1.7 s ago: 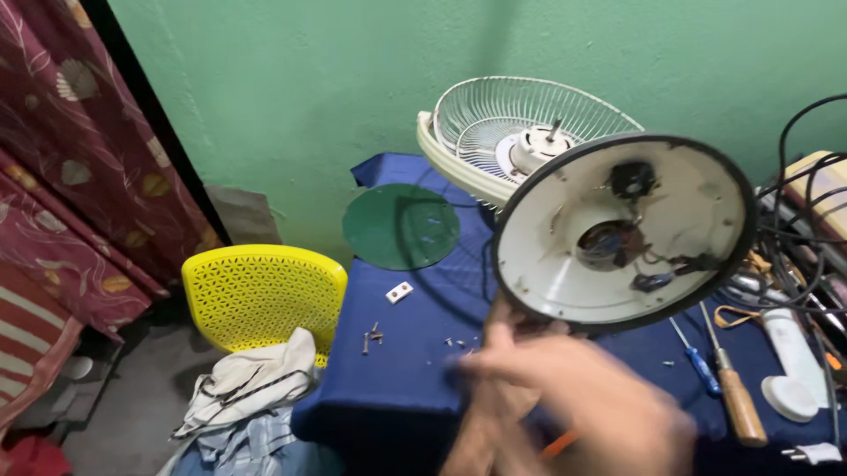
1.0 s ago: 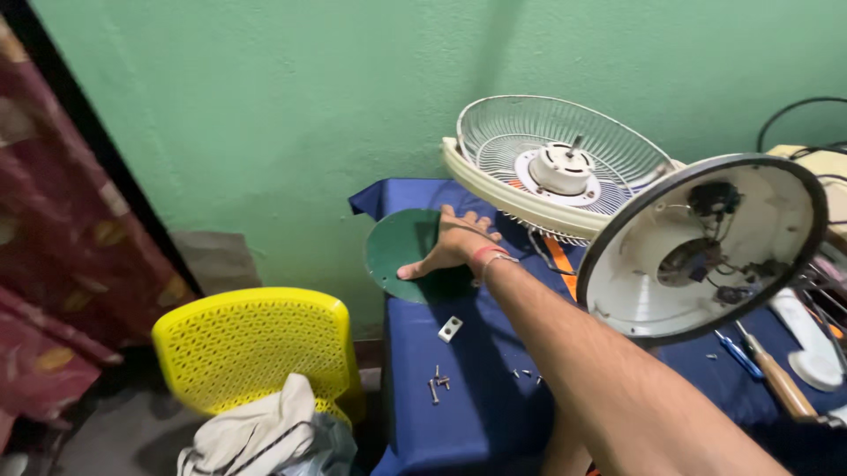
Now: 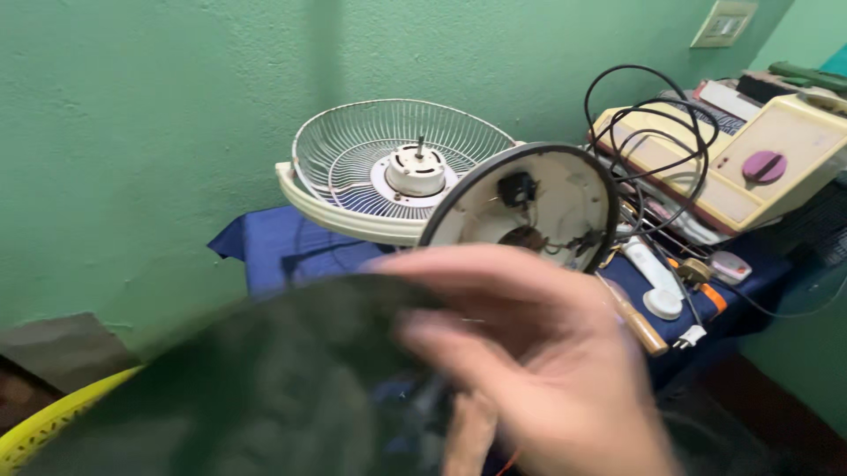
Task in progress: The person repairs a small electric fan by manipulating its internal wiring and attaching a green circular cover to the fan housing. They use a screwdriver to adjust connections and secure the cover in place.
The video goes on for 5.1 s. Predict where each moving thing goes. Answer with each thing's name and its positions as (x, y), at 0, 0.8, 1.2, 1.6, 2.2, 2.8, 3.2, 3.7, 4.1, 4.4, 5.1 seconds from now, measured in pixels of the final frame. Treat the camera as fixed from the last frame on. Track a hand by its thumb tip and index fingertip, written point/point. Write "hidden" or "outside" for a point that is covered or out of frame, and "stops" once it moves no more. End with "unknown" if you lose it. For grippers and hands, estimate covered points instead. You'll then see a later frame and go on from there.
white electric fan with wire grille: (457, 198) (470, 218) (470, 218) (463, 218) (470, 227) (462, 216) stops
green circular cover plate: (258, 410) (661, 262) (682, 325) (607, 308) (597, 294) (584, 279) (563, 257) (546, 244) (543, 238) (539, 236) (535, 237)
black rubber rim gasket: (519, 225) (495, 246) (496, 248) (490, 247) (500, 255) (495, 248) stops
left hand: (501, 345)/(482, 314) (490, 338)/(468, 314) (493, 338)/(465, 304) (490, 346)/(466, 317) (495, 346)/(472, 315) (495, 352)/(460, 315) (499, 347)/(474, 314) (508, 341)/(483, 309) stops
right hand: (412, 333)/(390, 274) (656, 262)/(643, 239) (695, 330)/(691, 312) (685, 281)/(676, 254) (774, 309)/(748, 275) (653, 264)/(661, 224) (589, 225)/(570, 176) (542, 210)/(541, 164) (535, 205)/(539, 160) (545, 177)/(537, 159) (534, 172)/(514, 159)

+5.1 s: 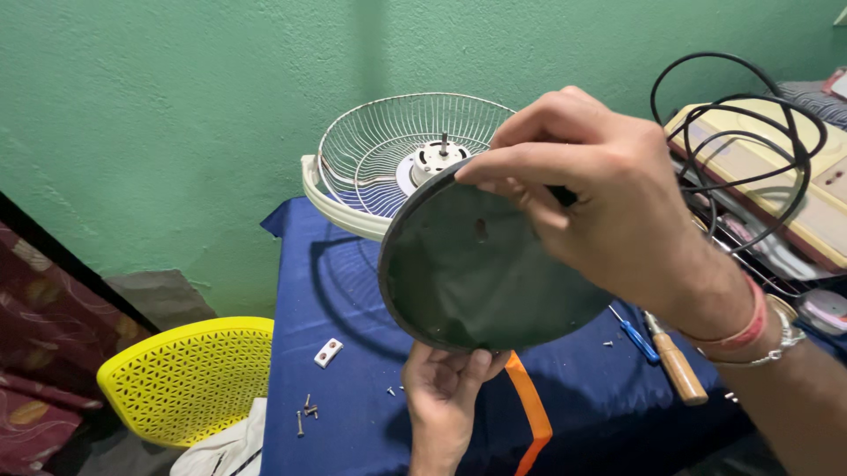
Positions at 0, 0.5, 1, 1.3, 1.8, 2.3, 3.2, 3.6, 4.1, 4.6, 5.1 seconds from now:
green circular cover plate: (498, 258) (496, 260) (498, 258) (501, 255) (502, 245) (503, 241) (499, 243) (492, 237) (492, 239) (500, 249) (490, 252)
black rubber rim gasket: (496, 253) (498, 255) (495, 259) (494, 256) (495, 245) (503, 240) (499, 241) (492, 235) (492, 238) (500, 248) (490, 250)
left hand: (486, 348)/(474, 322) (483, 351)/(474, 326) (479, 357)/(463, 325) (481, 361)/(460, 320) (485, 342)/(469, 313) (490, 337)/(479, 316) (488, 335)/(456, 301) (502, 325)/(418, 273) (495, 324)/(427, 281) (425, 323)/(425, 281) (416, 323)/(423, 287)
right hand: (503, 182)/(467, 167) (513, 198)/(515, 177) (497, 330)/(507, 267) (484, 334)/(497, 260) (543, 305)/(537, 250) (581, 296)/(620, 259) (589, 295)/(584, 265) (583, 290)/(566, 270) (580, 296)/(566, 275) (627, 294)/(634, 271) (640, 297)/(660, 271)

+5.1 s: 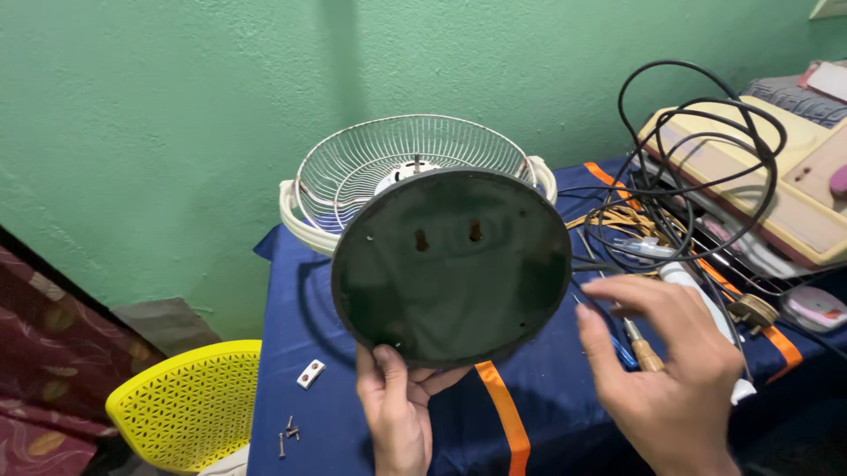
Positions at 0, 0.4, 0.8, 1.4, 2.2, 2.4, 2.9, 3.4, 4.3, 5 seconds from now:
white electric fan with wire grille: (433, 238) (433, 242) (431, 241) (435, 239) (431, 243) (430, 242) (427, 237) (449, 224) (446, 225) (435, 247)
green circular cover plate: (451, 268) (453, 275) (456, 284) (464, 282) (459, 293) (480, 320) hidden hidden hidden hidden
black rubber rim gasket: (451, 267) (454, 273) (460, 281) (469, 279) (463, 288) (458, 290) (451, 283) (459, 251) (454, 265) (457, 290)
left hand: (379, 344)/(390, 307) (382, 350)/(395, 312) (392, 358)/(404, 319) (398, 357)/(407, 319) (395, 358)/(413, 322) (395, 360)/(413, 324) (398, 358)/(401, 321) (412, 350)/(408, 320) (409, 352)/(422, 318) (404, 358)/(429, 332)
right hand: (584, 308)/(598, 282) (534, 285)/(531, 228) (523, 298)/(519, 250) (466, 324)/(488, 258) (507, 302)/(537, 223) (553, 311)/(575, 260) (552, 323)/(558, 319) (673, 391)/(673, 401) (589, 279)/(605, 247) (546, 262)/(547, 224)

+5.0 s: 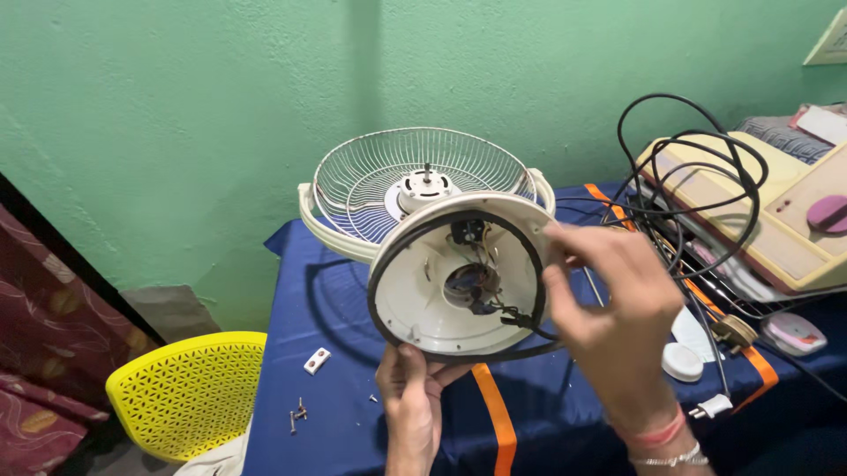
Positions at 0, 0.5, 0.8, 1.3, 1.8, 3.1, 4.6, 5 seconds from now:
black rubber rim gasket: (458, 284) (443, 290) (437, 292) (443, 291) (458, 283) (454, 289) (442, 297) (444, 296)
right hand: (544, 255)/(548, 220) (487, 242)/(474, 213) (468, 235)/(466, 213) (507, 259)/(515, 228) (507, 211)/(510, 189) (481, 228)/(454, 203) (500, 249)/(502, 232) (492, 237)/(493, 218)

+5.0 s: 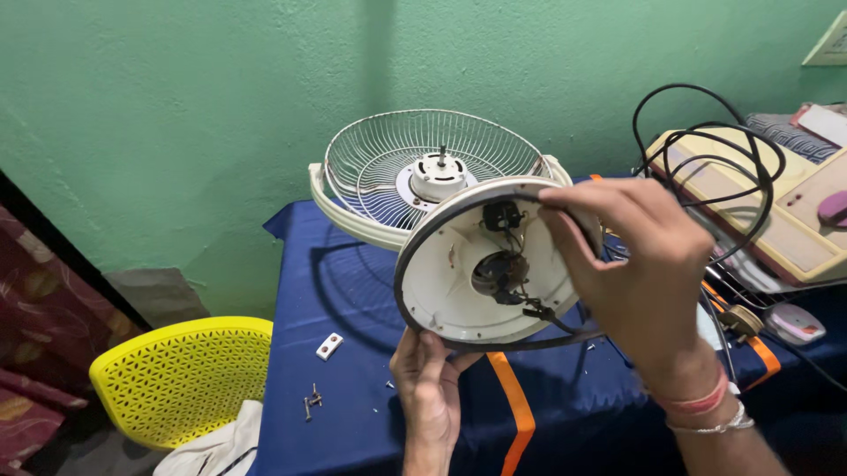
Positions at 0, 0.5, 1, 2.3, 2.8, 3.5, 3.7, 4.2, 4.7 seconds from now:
black rubber rim gasket: (495, 268) (504, 262) (505, 260) (487, 252) (495, 253) (494, 250) (497, 249) (485, 241) (476, 249)
left hand: (428, 330)/(444, 305) (433, 329)/(448, 304) (431, 327)/(448, 306) (429, 324)/(440, 300) (430, 326)/(441, 302) (427, 330)/(440, 309) (429, 329)/(442, 310) (489, 337)/(464, 308) (508, 340)/(476, 305)
right hand: (546, 210)/(552, 189) (538, 188)/(528, 168) (538, 191)/(527, 164) (604, 330)/(594, 313) (607, 295)/(614, 270) (607, 269)/(613, 246) (609, 266)/(618, 243) (584, 293)/(590, 270) (539, 334)/(549, 297)

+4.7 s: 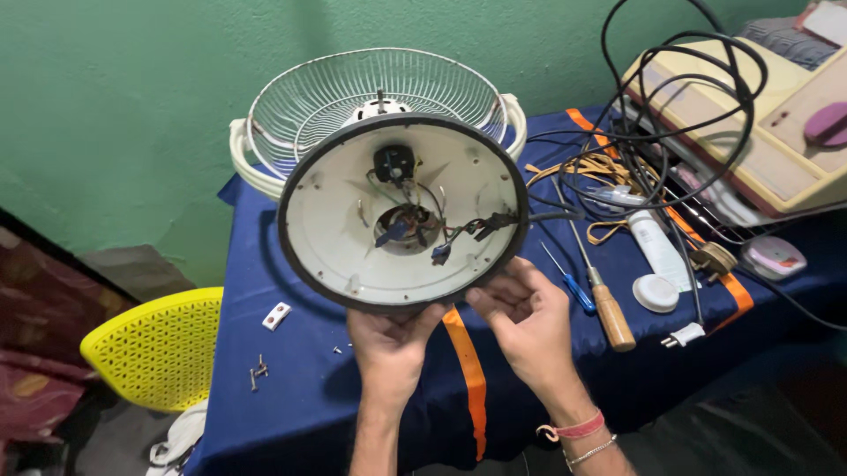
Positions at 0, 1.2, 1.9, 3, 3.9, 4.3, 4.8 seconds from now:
white electric fan with wire grille: (389, 181) (410, 188) (378, 171) (374, 195) (387, 197) stops
black rubber rim gasket: (404, 213) (424, 266) (429, 241) (416, 274) (421, 275) (424, 272) (418, 266)
left hand: (440, 306)/(407, 272) (367, 356)/(320, 310) outside (451, 243)/(439, 224) (329, 284)/(325, 240) (329, 307)/(321, 261) (342, 319)/(331, 284)
right hand: (474, 299)/(487, 258) (493, 307)/(489, 294) (514, 251)/(504, 251) (516, 274)/(497, 271) (522, 262)/(504, 265) (524, 260)/(505, 249) (518, 264)/(501, 258)

